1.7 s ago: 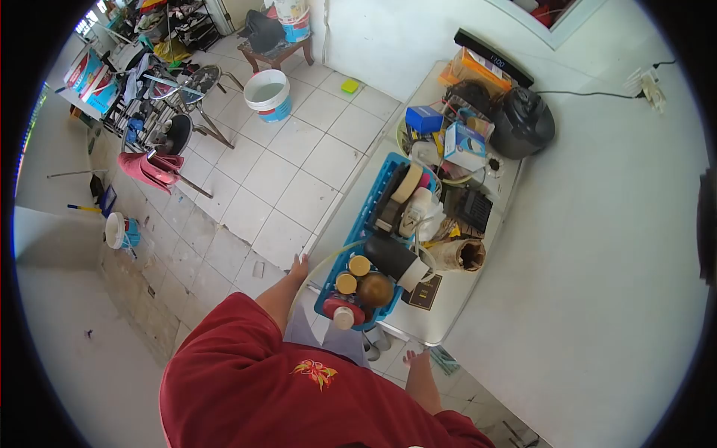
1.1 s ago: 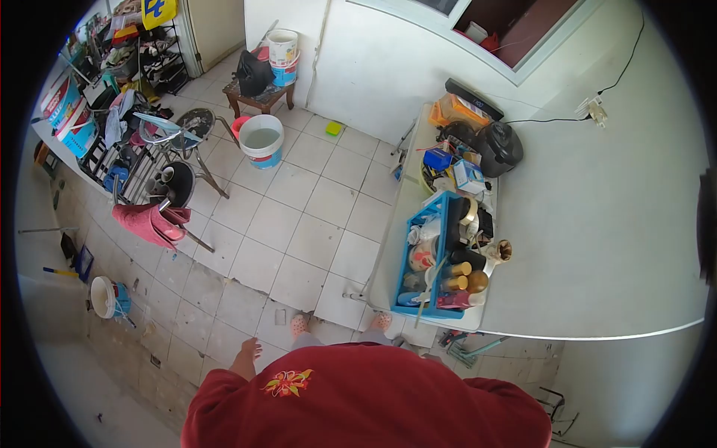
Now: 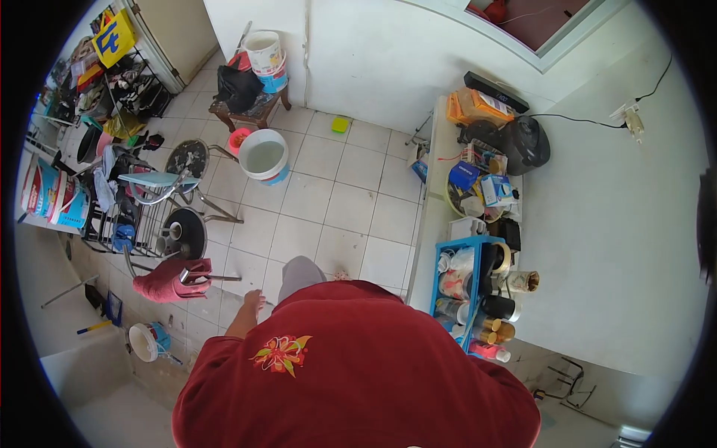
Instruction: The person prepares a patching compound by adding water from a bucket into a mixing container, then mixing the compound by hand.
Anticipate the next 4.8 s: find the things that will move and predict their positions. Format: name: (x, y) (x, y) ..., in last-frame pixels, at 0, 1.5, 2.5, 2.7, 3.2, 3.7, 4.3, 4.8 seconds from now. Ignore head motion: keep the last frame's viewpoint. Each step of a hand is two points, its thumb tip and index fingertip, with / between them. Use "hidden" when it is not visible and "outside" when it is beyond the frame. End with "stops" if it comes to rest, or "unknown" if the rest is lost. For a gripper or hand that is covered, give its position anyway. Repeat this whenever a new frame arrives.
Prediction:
small lime-green lidded box: (341, 124) (341, 124) (372, 135) (411, 131) (488, 154) stops
left hand: (260, 289)/(262, 292) (311, 147)/(288, 144) (305, 139)/(294, 144) (297, 134)/(295, 142) (302, 143)/(301, 149) (285, 188)/(284, 186) (292, 205)/(292, 206) (262, 195)/(264, 199)

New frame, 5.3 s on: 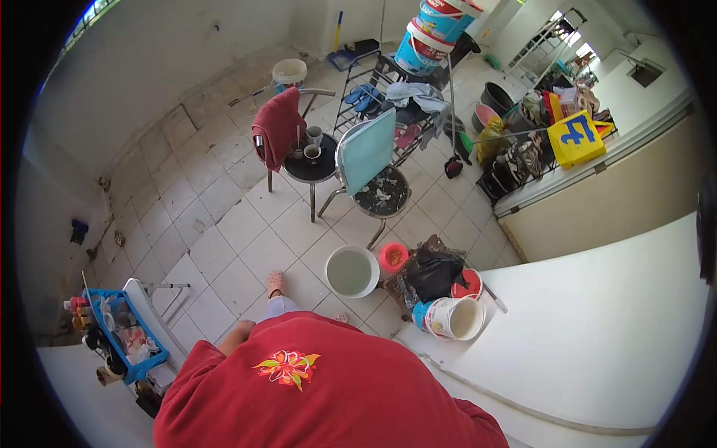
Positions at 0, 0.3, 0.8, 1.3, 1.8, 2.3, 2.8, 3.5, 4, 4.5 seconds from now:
left hand: (259, 329)/(256, 327) (250, 320)/(248, 317) (191, 293)/(195, 294) (197, 301)/(202, 304) (145, 215)/(148, 218) (182, 263)/(187, 266) (110, 238)/(114, 240) (101, 260)/(104, 259) (82, 290)/(85, 290) (65, 264)/(73, 273)
right hand: (396, 355)/(394, 357) (376, 297)/(375, 298) (300, 267)/(300, 266) (282, 240)/(285, 241) (244, 138)/(247, 143) (200, 154)/(204, 157) (166, 148)/(170, 150) (114, 172)/(117, 173) (78, 207)/(81, 208) (68, 224)/(71, 224)

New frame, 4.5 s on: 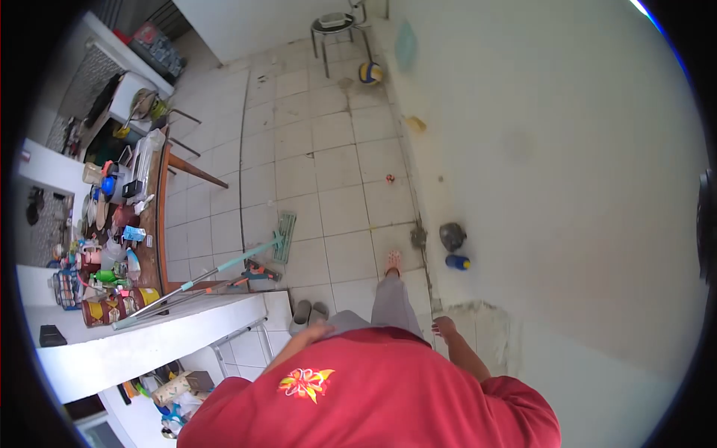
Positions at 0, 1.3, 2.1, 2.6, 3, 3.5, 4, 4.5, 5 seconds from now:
small black plastic bag of powder: (451, 235) (440, 215) (383, 153) (291, 126) (252, 181) (297, 391) outside outside outside
left hand: (335, 327)/(324, 321) (367, 277)/(343, 277) (297, 258)/(302, 263) (299, 271)/(295, 271) (426, 255)/(437, 252) (387, 342)/(390, 332) outside outside outside
right hand: (434, 317)/(431, 319) (443, 224)/(449, 225) (393, 159)/(396, 154) (301, 117)/(299, 113) (247, 178)/(242, 177) (278, 374)/(272, 376) outside outside outside

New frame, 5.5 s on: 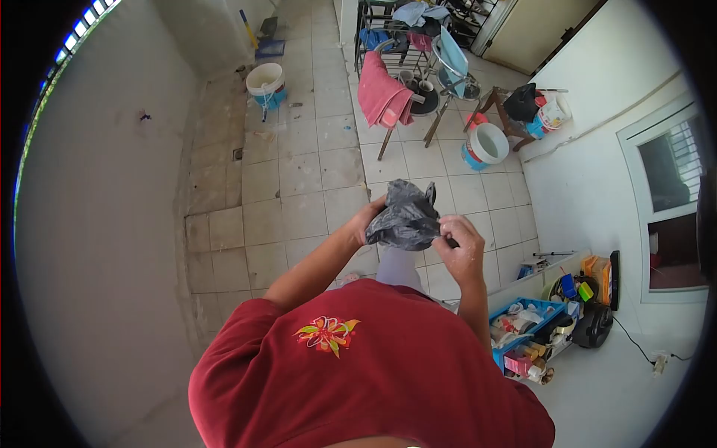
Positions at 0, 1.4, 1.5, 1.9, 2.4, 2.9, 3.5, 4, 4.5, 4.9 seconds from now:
small black plastic bag of powder: (404, 218) (505, 120) (506, 124) (496, 131) (493, 130) (490, 130) (502, 115) (515, 125) (533, 118) (570, 134)
left hand: (391, 197)/(410, 203) (463, 119)/(457, 132) (468, 107)/(463, 116) (494, 124)/(494, 117) (494, 121)/(484, 124) (484, 123)/(482, 121) (480, 99)/(475, 102) (500, 98)/(501, 107) (510, 99)/(509, 104) (564, 113)/(561, 113)
right hand: (442, 238)/(446, 232) (519, 125)/(523, 121) (517, 125)/(521, 121) (510, 126)/(510, 121) (509, 129)/(508, 122) (506, 132)/(506, 126) (525, 140)/(527, 135) (529, 141)/(535, 133) (555, 134)/(560, 132) (586, 145)/(590, 143)

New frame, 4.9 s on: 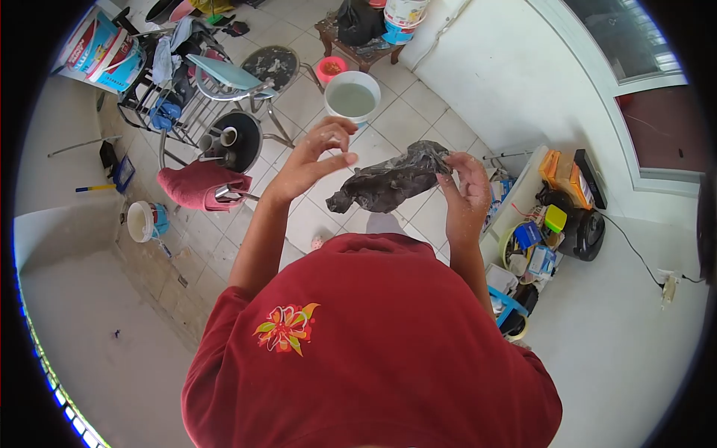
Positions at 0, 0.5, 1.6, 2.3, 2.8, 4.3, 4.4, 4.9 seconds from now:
small black plastic bag of powder: (391, 181) (503, 88) outside outside outside outside outside outside
left hand: (349, 153)/(347, 150) (486, 85)/(495, 74) outside outside outside outside outside outside
right hand: (440, 174)/(451, 158) (520, 95)/(524, 93) outside outside outside outside outside outside

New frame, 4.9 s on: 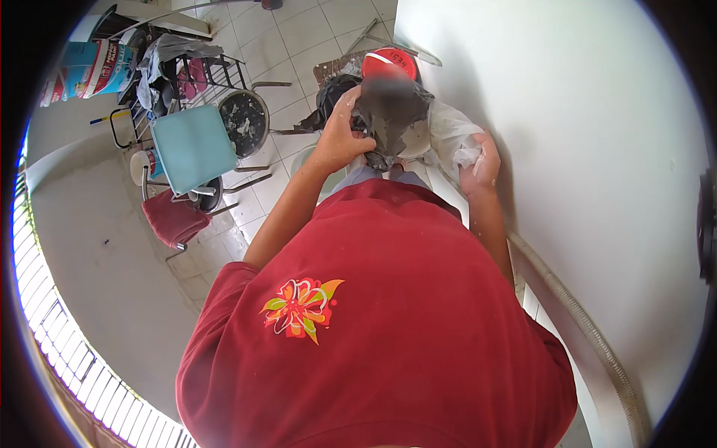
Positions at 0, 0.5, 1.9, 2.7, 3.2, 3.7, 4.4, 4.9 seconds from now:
small black plastic bag of powder: (391, 115) (380, 115) (337, 120) (303, 135) (296, 141) (307, 132) (309, 128) (311, 126)
small translucent plastic bag: (454, 137) (447, 147) (436, 136) (412, 128) (413, 132) (417, 125) (410, 116) (411, 120)
left hand: (372, 139)/(368, 91) (360, 139)/(348, 85) (324, 144)/(294, 109) (302, 162)/(271, 129) (297, 164)/(266, 133) (304, 157)/(275, 124) (306, 154)/(276, 122) (307, 151)/(278, 118)
right hand: (480, 133)/(471, 125) (466, 136)/(461, 129) (431, 147)/(439, 113) (418, 140)/(420, 116) (417, 144)/(412, 113) (421, 135)/(421, 110) (416, 117)/(417, 115) (420, 106)/(399, 109)

